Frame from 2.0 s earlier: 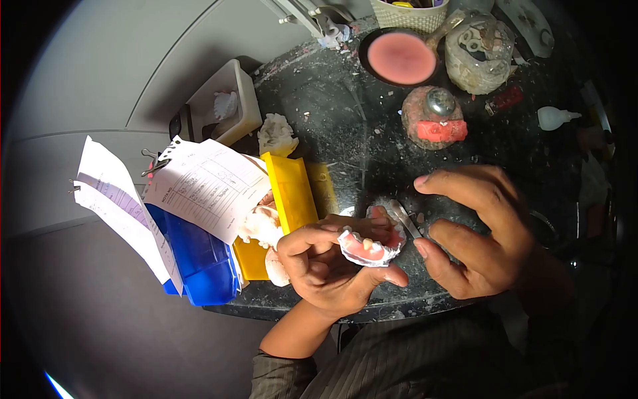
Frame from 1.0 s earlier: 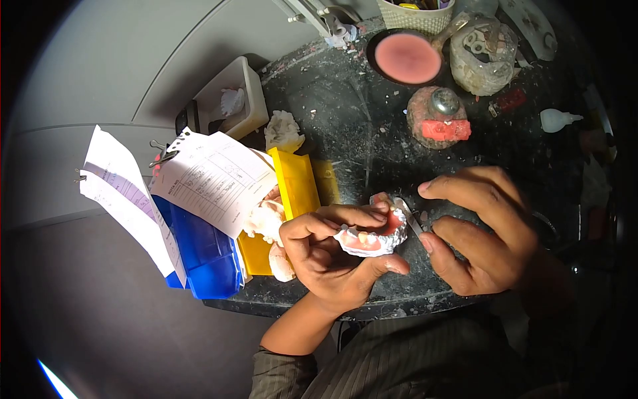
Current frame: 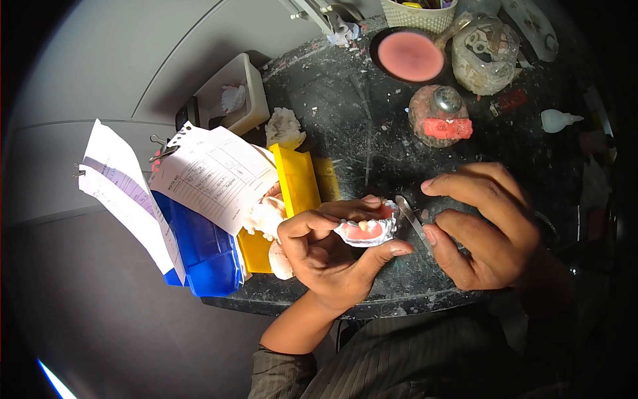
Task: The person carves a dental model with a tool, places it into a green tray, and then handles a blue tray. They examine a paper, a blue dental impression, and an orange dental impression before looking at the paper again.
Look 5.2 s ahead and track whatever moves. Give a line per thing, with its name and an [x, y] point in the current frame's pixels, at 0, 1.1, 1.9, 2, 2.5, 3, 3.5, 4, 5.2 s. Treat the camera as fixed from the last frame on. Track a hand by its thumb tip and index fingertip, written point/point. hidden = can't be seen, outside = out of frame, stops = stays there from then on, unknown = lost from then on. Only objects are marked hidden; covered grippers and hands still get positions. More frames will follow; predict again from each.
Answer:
dental model with pink wax gums: [367, 228] [360, 206] [347, 226] [344, 226] [380, 258] [386, 265] [386, 264] [385, 265] [387, 272]
slim metal carving tool: hidden hidden hidden [430, 204] [479, 273] [478, 275] [477, 275] [478, 276] [500, 243]
left hand: [409, 250]/[328, 224] [384, 228]/[335, 182] [379, 251]/[320, 204] [378, 246]/[317, 207] [408, 282]/[352, 246] [410, 292]/[355, 251] [412, 291]/[360, 247] [408, 296]/[356, 248] [408, 304]/[355, 256]
right hand: [439, 224]/[451, 220] [441, 229]/[459, 216] [454, 261]/[460, 254] [456, 256]/[459, 255] [443, 280]/[436, 261] [430, 287]/[422, 274] [430, 287]/[422, 274] [430, 289]/[423, 276] [484, 274]/[476, 238]

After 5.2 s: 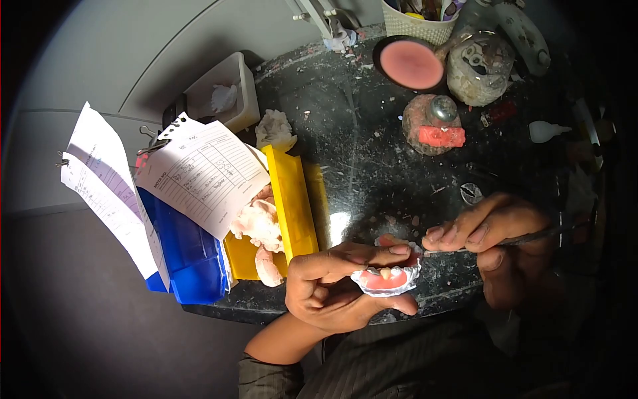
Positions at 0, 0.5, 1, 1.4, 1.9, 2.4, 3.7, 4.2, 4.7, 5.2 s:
dental model with pink wax gums: [387, 276] [393, 255] [383, 260] [385, 260] [387, 260] [372, 265] [374, 244] [389, 258] [425, 264] [447, 273]
slim metal carving tool: [503, 242] [473, 277] [467, 284] [467, 286] [472, 282] [509, 241] [508, 257] [415, 235] hidden hidden
left hand: [406, 308]/[356, 260] [398, 289]/[377, 218] [367, 232]/[394, 221] [375, 232]/[392, 222] [378, 230]/[392, 216] [339, 212]/[394, 239] [356, 211]/[402, 204] [378, 232]/[412, 196] [411, 272]/[434, 203] [427, 284]/[451, 222]
right hand: [490, 272]/[479, 239] [461, 312]/[457, 272] [418, 281]/[419, 264] [415, 281]/[416, 266] [416, 277]/[414, 266] [491, 290]/[481, 237] [423, 279]/[445, 245] [417, 245]/[439, 243] [435, 278]/[436, 249] [461, 285]/[468, 262]

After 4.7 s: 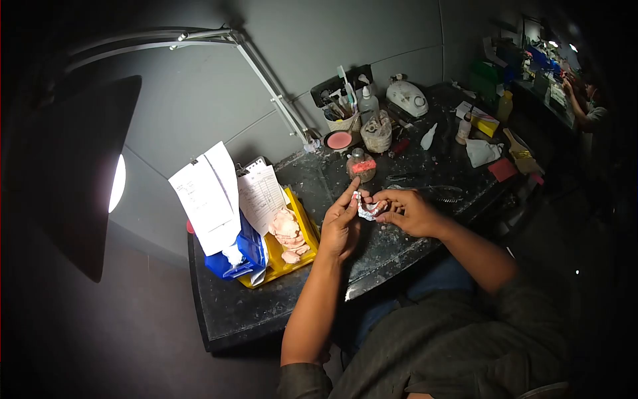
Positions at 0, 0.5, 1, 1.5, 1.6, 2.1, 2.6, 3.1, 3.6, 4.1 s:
dental model with pink wax gums: [369, 207] [380, 204] [379, 211] [382, 215] [384, 216] [389, 219] [388, 216] [382, 211] [400, 219] [457, 174]
left hand: [356, 201]/[358, 179] [371, 210]/[367, 181] [366, 208]/[368, 188] [369, 208]/[377, 198] [370, 209]/[379, 199] [376, 215]/[383, 206] [377, 212]/[383, 196] [368, 205]/[369, 188] [401, 223]/[400, 214] [393, 217]/[386, 196]
right hand: [382, 218]/[371, 201] [394, 211]/[384, 192] [385, 229]/[388, 213] [385, 233]/[390, 219] [385, 231]/[391, 218] [386, 233]/[391, 212] [386, 236]/[393, 221] [392, 222]/[388, 212] [409, 221]/[404, 217] [462, 177]/[461, 173]

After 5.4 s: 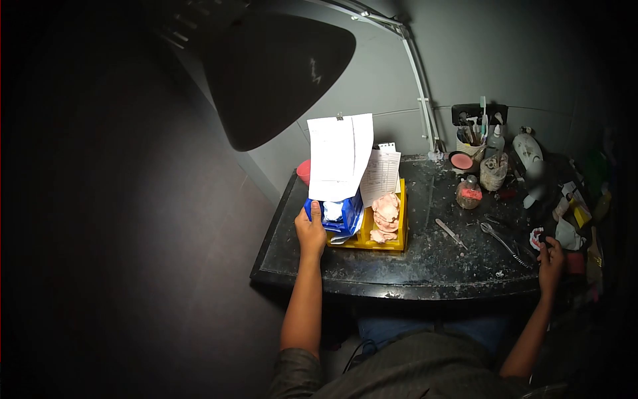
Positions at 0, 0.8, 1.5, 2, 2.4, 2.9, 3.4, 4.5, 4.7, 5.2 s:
blue plastic tray: [336, 212] [307, 266] [309, 253] stops
white paper form with binder clip: [339, 156] [297, 216] [288, 209] [273, 210] [285, 211] [282, 214] [280, 213] [274, 212] stops
small light blue dental cast: [333, 210] [306, 263] [306, 264] [306, 264] [306, 264] [308, 269] [361, 238] [437, 266] stops
left hand: [314, 200]/[320, 203] [288, 259]/[289, 255] [268, 230]/[263, 227] [266, 231]/[267, 234] [279, 238]/[278, 238] [276, 239]/[273, 239] stops
right hand: [543, 244]/[546, 238] [545, 241]/[547, 236] [545, 241]/[548, 236] [550, 241]/[552, 235] [480, 234]/[481, 222] [318, 278]/[318, 269] [363, 231]/[360, 233] [310, 260]/[321, 248] [308, 260]/[318, 250] [307, 255]/[318, 240]

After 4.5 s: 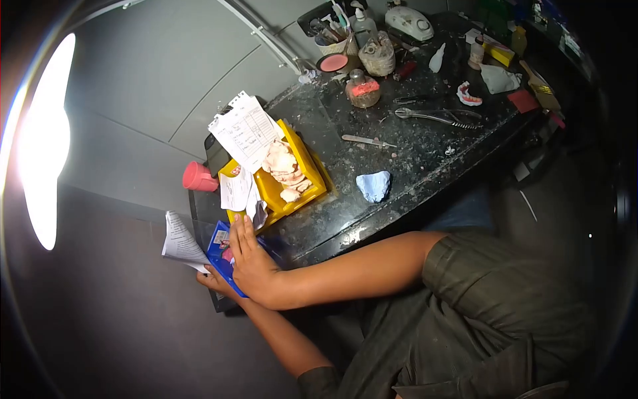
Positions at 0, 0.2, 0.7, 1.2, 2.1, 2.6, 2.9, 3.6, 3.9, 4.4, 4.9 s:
large light blue dental cast: hidden hidden hidden [238, 253] [362, 204] [367, 201] [369, 197] [412, 144] stops
right hand: [241, 267]/[243, 246] [240, 268]/[244, 250] [235, 264]/[235, 241] [233, 281]/[231, 272] [360, 197]/[345, 181] [368, 189]/[355, 185] [373, 188]/[360, 185] [413, 135]/[409, 126] [419, 135]/[415, 122] [402, 163]/[392, 132] [387, 189]/[377, 175]

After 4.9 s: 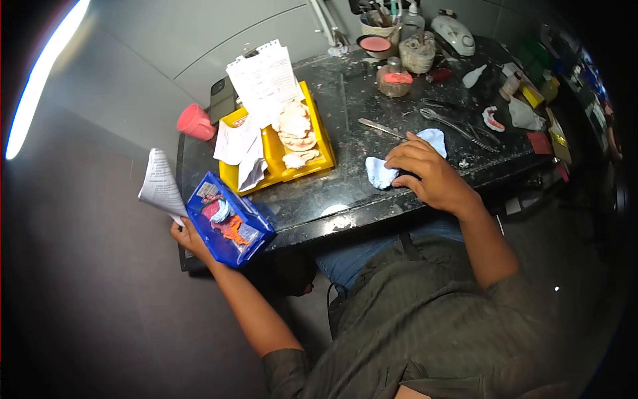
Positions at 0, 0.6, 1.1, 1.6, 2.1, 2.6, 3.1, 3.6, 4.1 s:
small light blue dental cast: [381, 173] [384, 176] [401, 188] [406, 185] [414, 203] [374, 176] stops
horseshoe-shaped light blue dental cast: [220, 211] [220, 211] [220, 211] [220, 211] [220, 211] [220, 211] [221, 222] [221, 235] [341, 192]
right hand: [398, 182]/[392, 165] [406, 176]/[399, 172] [420, 181]/[410, 173] [432, 178]/[415, 174] [443, 195]/[436, 196] [388, 189]/[384, 180] [218, 235]/[198, 218] [242, 254]/[231, 239] [365, 210]/[357, 175]

